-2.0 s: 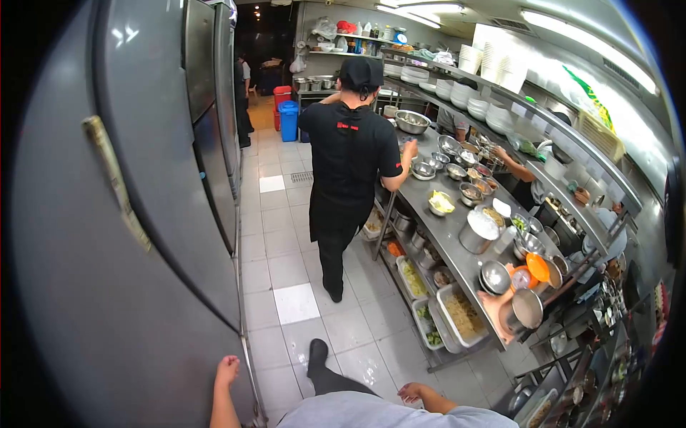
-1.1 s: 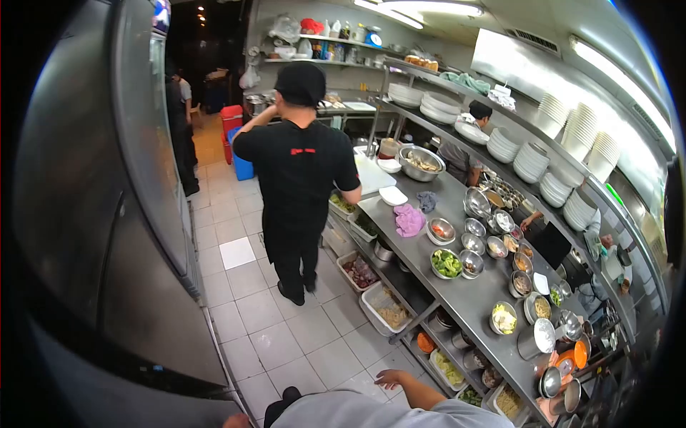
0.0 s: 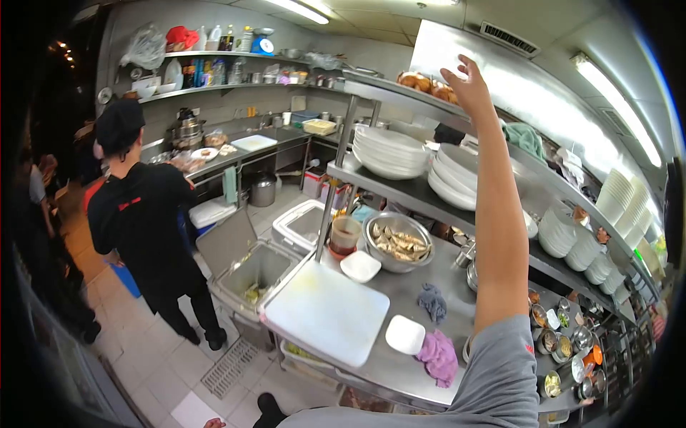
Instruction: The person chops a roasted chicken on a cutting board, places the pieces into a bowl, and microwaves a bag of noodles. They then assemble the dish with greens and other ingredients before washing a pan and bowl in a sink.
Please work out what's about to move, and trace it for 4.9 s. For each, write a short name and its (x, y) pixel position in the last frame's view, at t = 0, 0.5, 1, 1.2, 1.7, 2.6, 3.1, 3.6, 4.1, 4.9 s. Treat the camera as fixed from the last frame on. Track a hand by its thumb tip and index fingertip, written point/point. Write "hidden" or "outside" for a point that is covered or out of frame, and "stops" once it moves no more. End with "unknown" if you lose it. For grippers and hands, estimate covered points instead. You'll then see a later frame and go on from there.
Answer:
roasted chicken: (416, 82) (408, 79) (398, 74) (397, 57) (361, 224) (316, 276) (313, 259) (324, 294) (324, 302) (324, 304)
steel cleaver: hidden hidden hidden hidden hidden (324, 231) (283, 231) (351, 280) (333, 282) (329, 282)
left hand: (218, 421)/(218, 419) (190, 304)/(196, 304) (207, 264)/(219, 264) (225, 239)/(241, 236) (274, 280)/(286, 276) (324, 241)/(322, 235) (275, 256)/(279, 246) (318, 295)/(319, 283) (321, 299)/(322, 282) (322, 301)/(322, 283)
right hand: (440, 70)/(460, 60) (396, 89)/(420, 72) (409, 62)/(409, 67) (413, 49)/(411, 51) (394, 232)/(387, 225) (308, 306)/(314, 293) (288, 260)/(275, 263) (356, 296)/(361, 298) (349, 288)/(347, 275) (338, 282)/(339, 277)

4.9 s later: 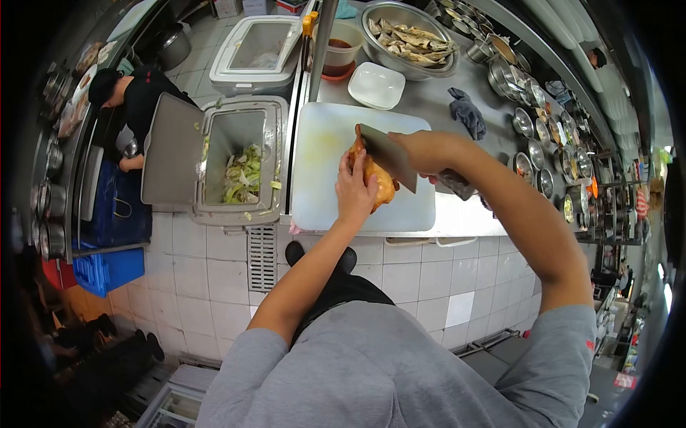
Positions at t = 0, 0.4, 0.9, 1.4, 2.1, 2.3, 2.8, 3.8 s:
roasted chicken: (375, 180) (373, 176) (373, 173) (374, 176) (371, 174) (373, 172) (377, 175) (417, 196)
steel cleaver: (389, 158) (389, 167) (387, 176) (387, 183) (378, 177) (385, 185) (399, 200) (389, 204)
left hand: (372, 177)/(361, 151) (371, 176)/(362, 151) (371, 177)/(361, 151) (371, 178)/(363, 152) (372, 179)/(363, 152) (371, 183)/(365, 155) (368, 183)/(376, 176) (443, 148)/(455, 115)
right hand: (411, 160)/(395, 141) (419, 177)/(397, 150) (408, 196)/(401, 157) (406, 207)/(402, 168) (396, 209)/(393, 172) (399, 224)/(409, 192) (410, 245)/(413, 229) (402, 240)/(403, 231)

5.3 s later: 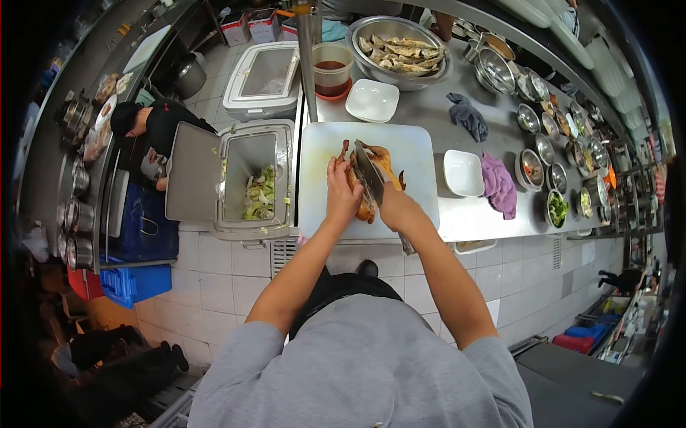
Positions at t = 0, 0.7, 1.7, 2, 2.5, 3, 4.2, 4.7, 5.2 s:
roasted chicken: (362, 190) (354, 190) (348, 195) stops
roasted chicken half: (386, 173) (386, 173) (410, 149) (383, 99) (404, 178) (411, 183) (402, 179) (397, 181) (404, 157)
steel cleaver: (369, 175) (373, 183) (452, 239) (453, 233) (463, 223) (404, 189) (370, 144) (438, 198) (416, 207)
left hand: (357, 182)/(347, 162) (355, 183)/(342, 163) (405, 168)/(418, 137) (379, 86)/(354, 28) (390, 182)/(389, 160) (373, 187)/(376, 176) (363, 186)/(361, 181) (376, 192)/(395, 162) (401, 188)/(398, 145)
right hand: (389, 204)/(391, 195) (388, 217)/(394, 207) (456, 271)/(457, 263) (456, 262)/(457, 255) (458, 258)/(460, 251) (412, 223)/(414, 217) (378, 180)/(385, 175) (433, 233)/(435, 226) (418, 241)/(421, 233)

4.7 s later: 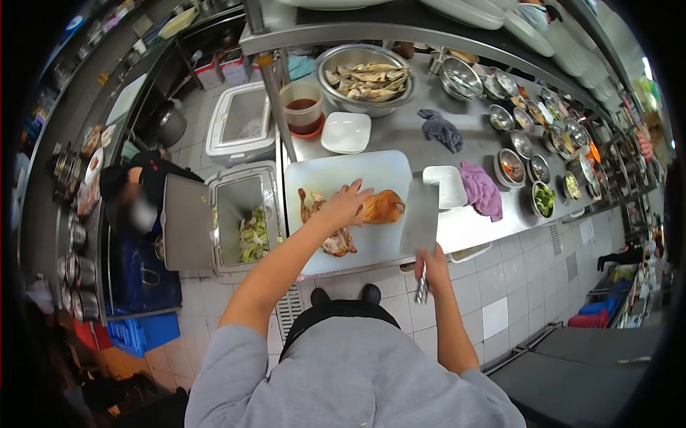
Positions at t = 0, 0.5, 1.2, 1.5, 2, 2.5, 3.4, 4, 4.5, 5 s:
roasted chicken: (332, 235) (332, 235) (332, 235) (332, 235) (327, 222) (377, 224) (382, 216) (382, 227) stops
roasted chicken half: (379, 208) (383, 184) hidden hidden hidden hidden hidden hidden hidden hidden
steel cleaver: (420, 217) (400, 230) (413, 234) (419, 236) (428, 239) (450, 241) (418, 229) (394, 236) (381, 224) (390, 235)
left hand: (361, 221)/(374, 191) (384, 214)/(374, 174) unknown
right hand: (421, 251)/(422, 244) (408, 261)/(409, 254) unknown

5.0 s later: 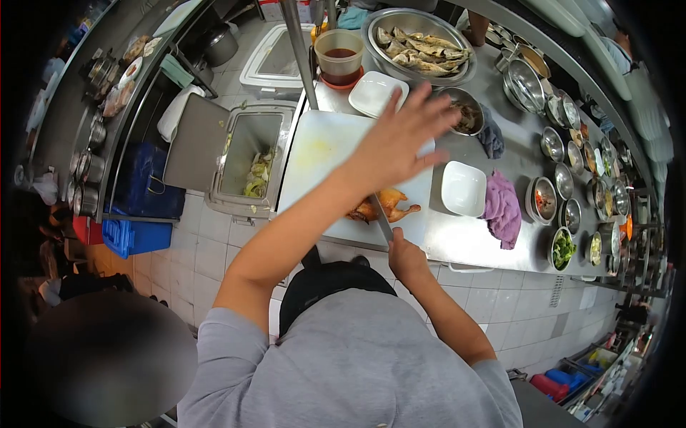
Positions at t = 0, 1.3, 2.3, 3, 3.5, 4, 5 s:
roasted chicken: (383, 205) (383, 205) (358, 186) (191, 322) (173, 352) (146, 338) (139, 344)
steel cleaver: (383, 218) (285, 122) hidden hidden hidden hidden hidden
left hand: (435, 157)/(442, 120) (226, 226)/(232, 219) (332, 206)/(340, 181) (162, 346)/(168, 327) (198, 412)/(202, 407) (172, 387)/(177, 386) (150, 371)/(153, 369)
right hand: (392, 244)/(397, 237) (277, 142)/(291, 134) (381, 193)/(382, 177) (174, 348)/(169, 328) (151, 366)/(167, 371) (121, 343)/(144, 355) (114, 349)/(135, 358)

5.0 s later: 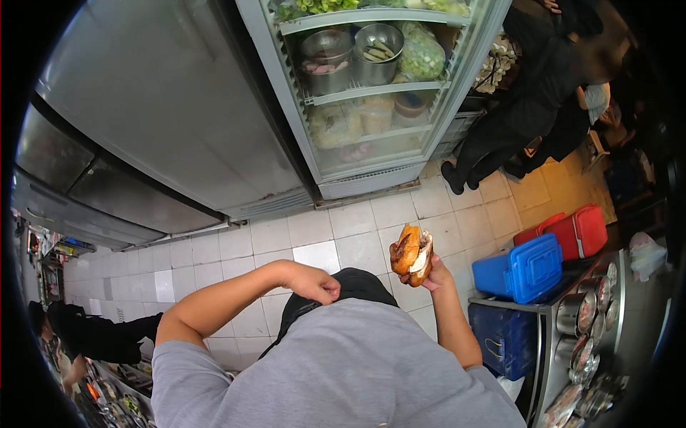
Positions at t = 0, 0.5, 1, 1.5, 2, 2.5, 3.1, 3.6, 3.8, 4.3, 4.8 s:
roasted chicken: (412, 255) (379, 236) (329, 197) (262, 195) (246, 190) (243, 187) (263, 181) (254, 226) (225, 250) (224, 235) (225, 232)
glass refrigerator door: (370, 75) (370, 75) (370, 75) (370, 75) (370, 75) (370, 75) (370, 75) (370, 75) (370, 75) (357, 39) (384, 31)
left hand: (326, 303)/(326, 304) (326, 245)/(331, 239) (328, 205)/(332, 176) (252, 188)/(274, 188) (231, 182)/(253, 181) (229, 180)/(250, 178) (247, 175)/(268, 166) (241, 222)/(259, 218) (215, 243)/(232, 240) (210, 231)/(229, 226) (210, 230)/(232, 224)
right hand: (440, 256)/(404, 237) (406, 234)/(367, 222) (332, 189)/(339, 185) (263, 221)/(261, 213) (234, 277)/(232, 281) (230, 280)/(226, 281) (217, 305)/(215, 303) (300, 211)/(301, 209) (312, 174)/(308, 164) (279, 117)/(278, 109) (293, 206)/(302, 191)

